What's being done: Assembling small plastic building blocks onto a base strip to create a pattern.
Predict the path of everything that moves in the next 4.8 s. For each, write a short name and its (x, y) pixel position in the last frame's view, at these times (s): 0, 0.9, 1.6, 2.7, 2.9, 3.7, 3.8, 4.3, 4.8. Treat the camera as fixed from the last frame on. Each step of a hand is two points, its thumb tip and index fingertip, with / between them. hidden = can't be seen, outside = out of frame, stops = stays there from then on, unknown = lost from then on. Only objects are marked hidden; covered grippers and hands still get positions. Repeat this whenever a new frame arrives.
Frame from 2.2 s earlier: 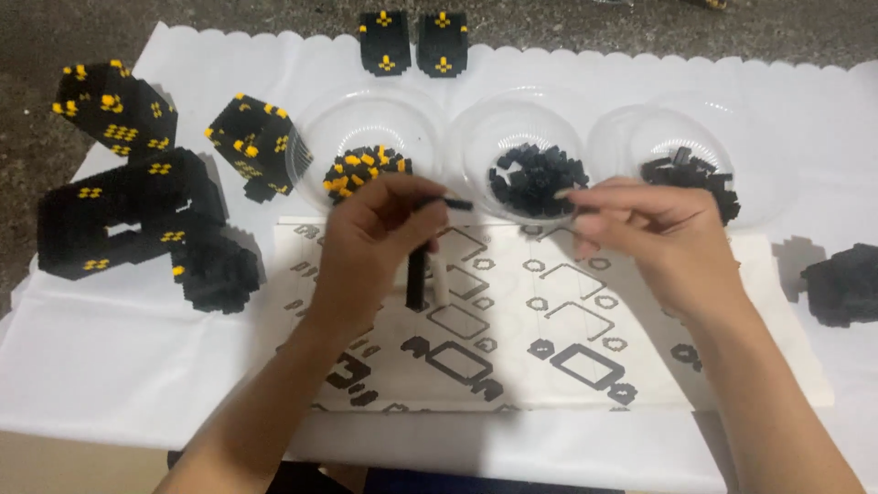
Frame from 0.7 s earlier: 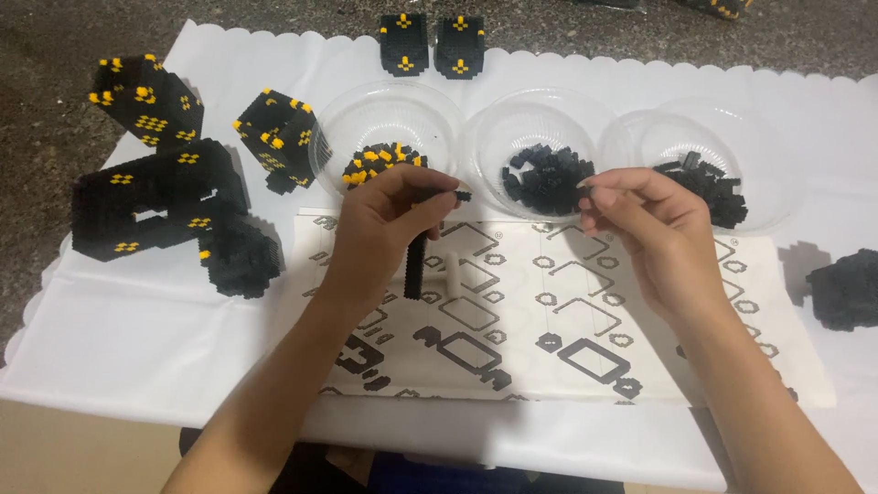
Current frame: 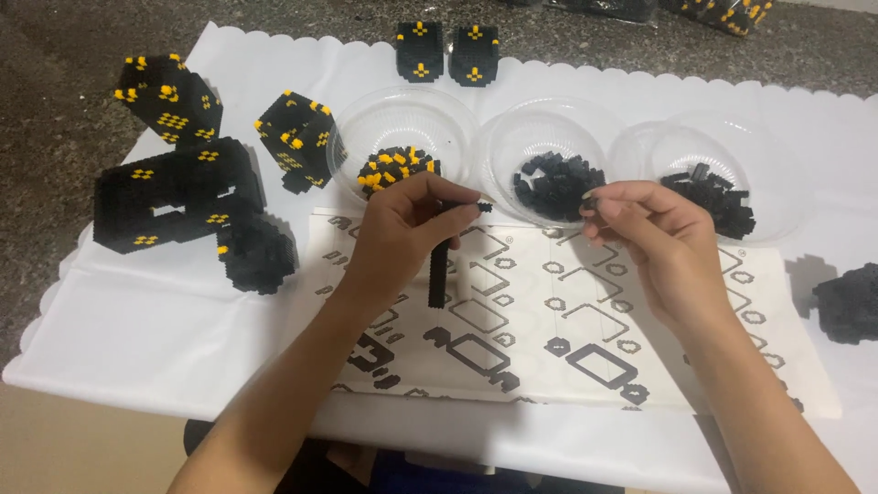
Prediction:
L-shaped black block strip: (440, 252) (441, 249) (443, 247) (456, 243) (447, 239) (451, 201) (453, 201) (481, 276) (486, 273)
small black block: (589, 204) (575, 212) (578, 213) (580, 209) (581, 209) (575, 213) (574, 212) (546, 234) (539, 235)
left hand: (473, 211)/(476, 203) (472, 211)/(476, 192) (474, 212)/(469, 186) (486, 224)/(457, 170) (478, 213)/(456, 171) (473, 205)/(472, 182) (477, 207)/(479, 187) (516, 238)/(514, 224) (520, 242)/(518, 227)
right hand: (605, 209)/(595, 198) (589, 219)/(585, 208) (591, 220)/(587, 208) (594, 218)/(591, 207) (596, 218)/(593, 207) (588, 221)/(585, 209) (584, 221)/(580, 208) (558, 241)/(556, 232) (553, 247)/(556, 240)

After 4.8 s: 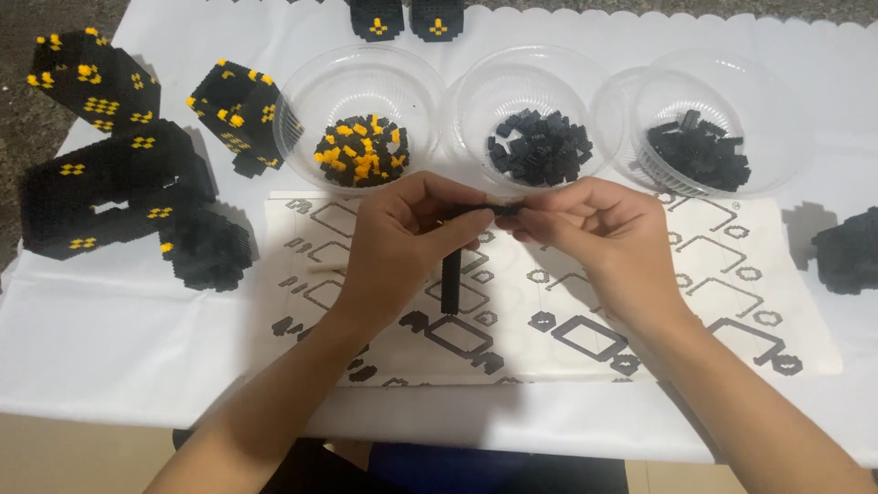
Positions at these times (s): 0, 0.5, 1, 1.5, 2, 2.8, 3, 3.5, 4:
L-shaped black block strip: (451, 257) (451, 257) (450, 259) (451, 283) (451, 290) (447, 290) (447, 306) (454, 298) (454, 301)
small white plastic mallet: (328, 266) (328, 266) (328, 266) (365, 271) (398, 275) (469, 259) (488, 255) (502, 255) (501, 256)
left hand: (486, 219)/(483, 203) (486, 218)/(482, 205) (484, 220)/(485, 195) (437, 253)/(444, 216) (353, 298)/(361, 259) (379, 334)/(407, 296) (436, 313)/(449, 267) (447, 323)/(458, 274) (430, 323)/(459, 269)
right hand: (524, 221)/(526, 213) (522, 222)/(530, 220) (521, 225)/(529, 220) (511, 257)/(505, 254) (508, 264)/(503, 249) (506, 264)/(500, 241) stops

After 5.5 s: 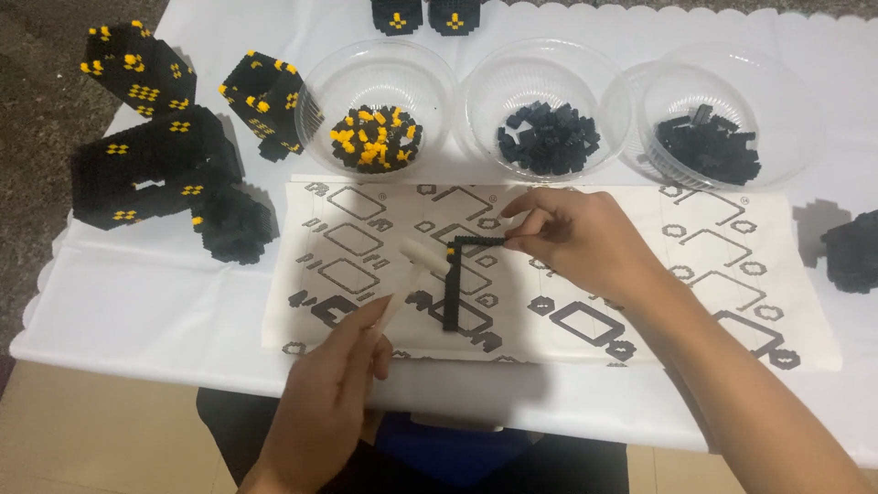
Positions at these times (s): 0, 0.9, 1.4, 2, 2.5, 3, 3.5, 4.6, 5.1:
L-shaped black block strip: (453, 268) (454, 269) (454, 266) (469, 223) (478, 198) (468, 182) (465, 177) (449, 174) (443, 170)
small white plastic mallet: (413, 273) (446, 254) (431, 219) (411, 229) (393, 239) stops
left hand: (368, 336)/(395, 307) (403, 312)/(428, 286) (387, 282)/(399, 233) (484, 196)/(485, 156) (502, 176)/(511, 157) (486, 160)/(493, 144) (484, 152)/(486, 137) (470, 141)/(472, 140) (466, 130)/(468, 130)
right hand: (513, 242)/(513, 244) (511, 242)/(506, 230) (515, 240)/(506, 212) (553, 196)/(560, 161) (546, 189)/(553, 165) (567, 166)/(574, 160) (579, 163)/(579, 164) (577, 163)/(577, 165) (594, 154)/(591, 156)

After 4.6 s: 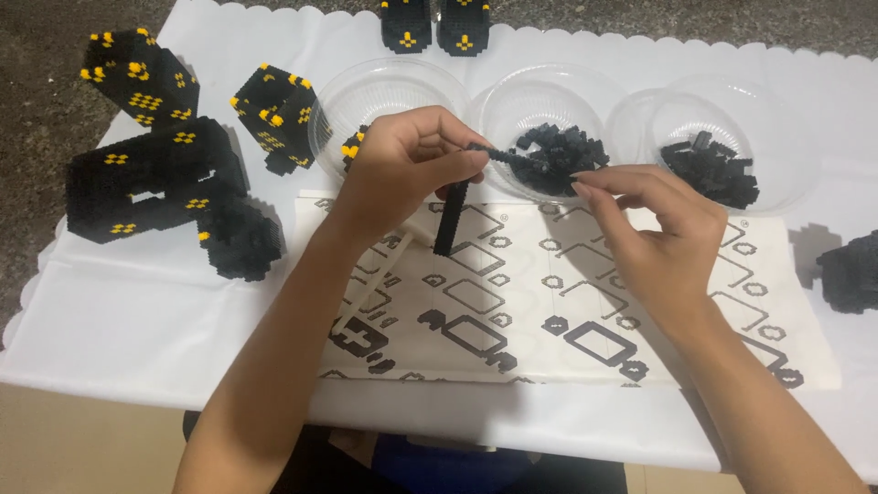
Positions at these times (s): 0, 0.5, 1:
L-shaped black block strip: (458, 191) (453, 186) (424, 150)
left hand: (481, 159)/(482, 158) (477, 148)/(477, 148) (436, 108)/(436, 106)
right hand: (583, 183)/(583, 185) (599, 175)/(597, 176) outside

